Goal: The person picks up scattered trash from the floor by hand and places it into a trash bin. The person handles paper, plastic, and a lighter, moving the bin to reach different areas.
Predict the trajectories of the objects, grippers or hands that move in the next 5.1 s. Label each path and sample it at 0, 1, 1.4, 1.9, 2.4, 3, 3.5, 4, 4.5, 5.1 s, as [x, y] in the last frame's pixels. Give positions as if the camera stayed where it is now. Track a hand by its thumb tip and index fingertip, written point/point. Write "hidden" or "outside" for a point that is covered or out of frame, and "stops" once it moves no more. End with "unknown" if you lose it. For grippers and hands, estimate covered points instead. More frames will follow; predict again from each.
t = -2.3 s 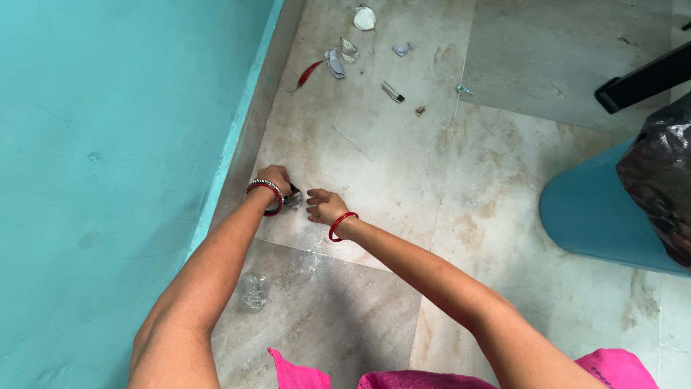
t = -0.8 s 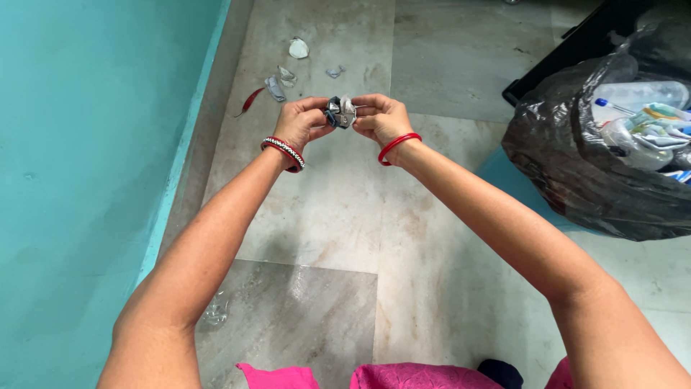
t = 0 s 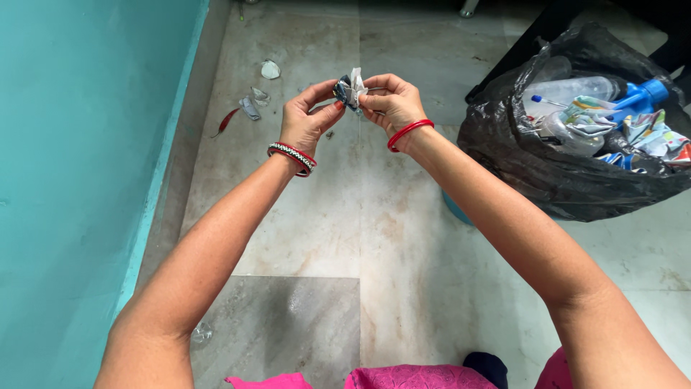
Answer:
crumpled dark and white wrapper: [350, 90] [579, 23] [559, 95] [544, 115] stops
clear plastic wrapper: [202, 333] [202, 333] [202, 333] [202, 333] [202, 333] [202, 333] [202, 333] [218, 310] [247, 222] [271, 172]
left hand: [339, 103]/[338, 81] [495, 94]/[496, 67] [504, 102]/[504, 79] [465, 95]/[464, 80] [358, 140]/[360, 138] [245, 237]/[235, 230] [217, 300]/[186, 306] [230, 289]/[205, 307] [251, 196]/[239, 213] [279, 107]/[275, 117]
right hand: [363, 96]/[366, 85] [603, 38]/[614, 19] [579, 92]/[577, 83] [552, 66]/[541, 61] [381, 145]/[370, 142] [277, 243]/[273, 237] [226, 319]/[225, 300] [230, 314]/[231, 292] [264, 217]/[263, 204] [303, 134]/[306, 120]

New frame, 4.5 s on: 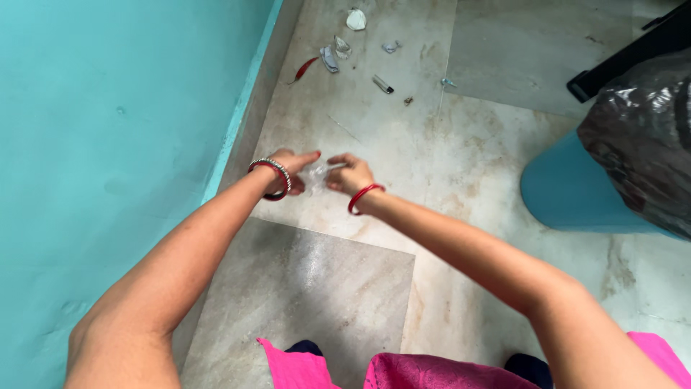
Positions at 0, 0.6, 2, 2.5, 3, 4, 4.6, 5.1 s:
clear plastic wrapper: [315, 177] [394, 122] outside outside outside hidden hidden hidden
left hand: [319, 152]/[301, 167] [397, 58]/[380, 71] outside outside outside outside outside [336, 22]/[338, 19]
right hand: [329, 176]/[328, 162] [409, 93]/[415, 79] outside outside outside outside outside [388, 32]/[383, 30]

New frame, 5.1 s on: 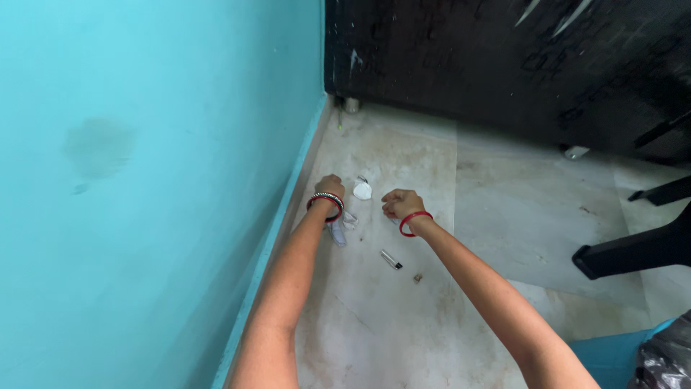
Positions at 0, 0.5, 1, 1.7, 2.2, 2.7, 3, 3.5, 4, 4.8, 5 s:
round white paper piece: [363, 191] [363, 191] [364, 194] [388, 179] [425, 159] [462, 163] [476, 166] [507, 171] [608, 200] outside outside
left hand: [338, 185]/[340, 180] [349, 201]/[351, 180] [362, 202]/[360, 190] [381, 184]/[377, 169] [413, 164]/[408, 145] [443, 164]/[441, 142] [454, 162]/[454, 136] [477, 161]/[475, 131] [560, 184]/[554, 155] outside outside
right hand: [389, 205]/[384, 201] [379, 208]/[379, 201] [376, 209]/[378, 194] [405, 189]/[405, 174] [445, 166]/[447, 153] [476, 157]/[473, 144] [484, 158]/[483, 148] [509, 163]/[510, 154] [600, 187]/[605, 173] outside outside

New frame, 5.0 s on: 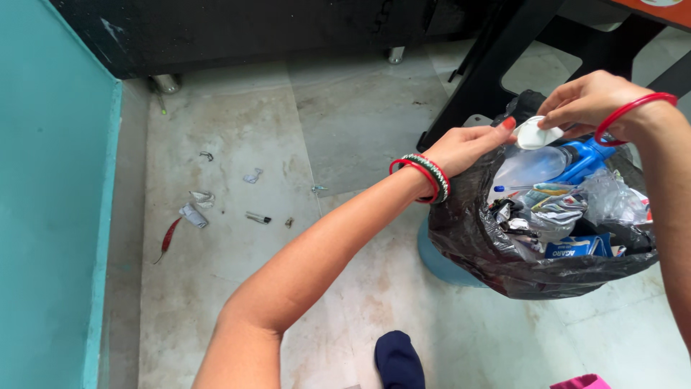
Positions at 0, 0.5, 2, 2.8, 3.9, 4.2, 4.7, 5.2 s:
round white paper piece: [538, 133] [530, 139] [522, 145] hidden hidden hidden hidden hidden
small crumpled white paper scrap: [203, 199] [203, 199] [203, 199] [203, 199] [203, 199] [202, 195] [194, 189] [183, 173]
left hand: [509, 126]/[514, 142] [506, 96]/[500, 121] [315, 86]/[316, 99] [210, 150]/[213, 155] [201, 179]/[214, 193] [200, 180]/[215, 194] [199, 176]/[211, 185] [201, 178]/[194, 171]
right hand: [543, 124]/[543, 117] [534, 126]/[537, 124] [321, 104]/[318, 92] [240, 168]/[235, 162] [235, 203]/[226, 186] [231, 205]/[225, 191] [231, 201]/[215, 193] [217, 177]/[212, 170]

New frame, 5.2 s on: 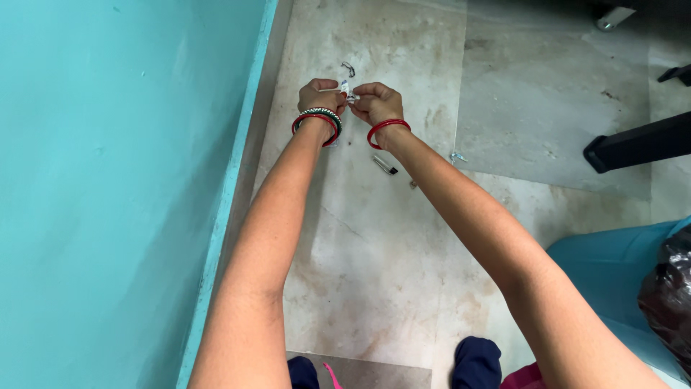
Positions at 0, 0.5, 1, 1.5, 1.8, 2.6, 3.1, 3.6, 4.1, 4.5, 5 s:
small crumpled white paper scrap: [347, 92] [361, 86] [363, 79] [372, 72] [376, 66] [378, 55] [380, 54] [382, 61] [377, 58] [392, 56] [412, 38]
left hand: [342, 98]/[337, 86] [353, 84]/[352, 75] [354, 77]/[362, 70] [357, 73]/[356, 57] [367, 55]/[362, 57] [374, 54]/[374, 45] [366, 54]/[371, 44] [371, 53]/[373, 51] [367, 53]/[354, 32] [378, 44]/[386, 37] [397, 28]/[395, 20]
right hand: [358, 102]/[355, 92] [368, 87]/[370, 75] [369, 80]/[370, 68] [370, 71]/[366, 59] [377, 62]/[380, 51] [379, 58]/[380, 48] [378, 52]/[380, 47] [383, 55]/[384, 49] [376, 51]/[376, 47] [398, 44]/[394, 42] [408, 23]/[406, 20]

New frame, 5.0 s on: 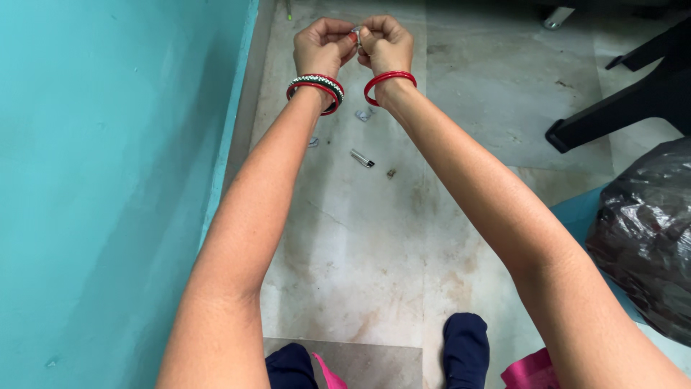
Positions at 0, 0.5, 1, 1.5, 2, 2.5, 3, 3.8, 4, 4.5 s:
small crumpled white paper scrap: [357, 35] [373, 19] [446, 11] [635, 27] outside outside hidden hidden hidden hidden
left hand: [353, 34]/[351, 28] [363, 16]/[364, 13] [434, 3]/[444, 1] [627, 20]/[634, 9] outside outside outside outside/[553, 27] outside/[492, 35] [386, 62]/[388, 73]
right hand: [363, 30]/[361, 28] [372, 23]/[375, 14] [452, 7]/[455, 2] [637, 26]/[648, 14] outside outside outside [561, 39]/[562, 25] [501, 49]/[498, 36] [395, 90]/[388, 81]

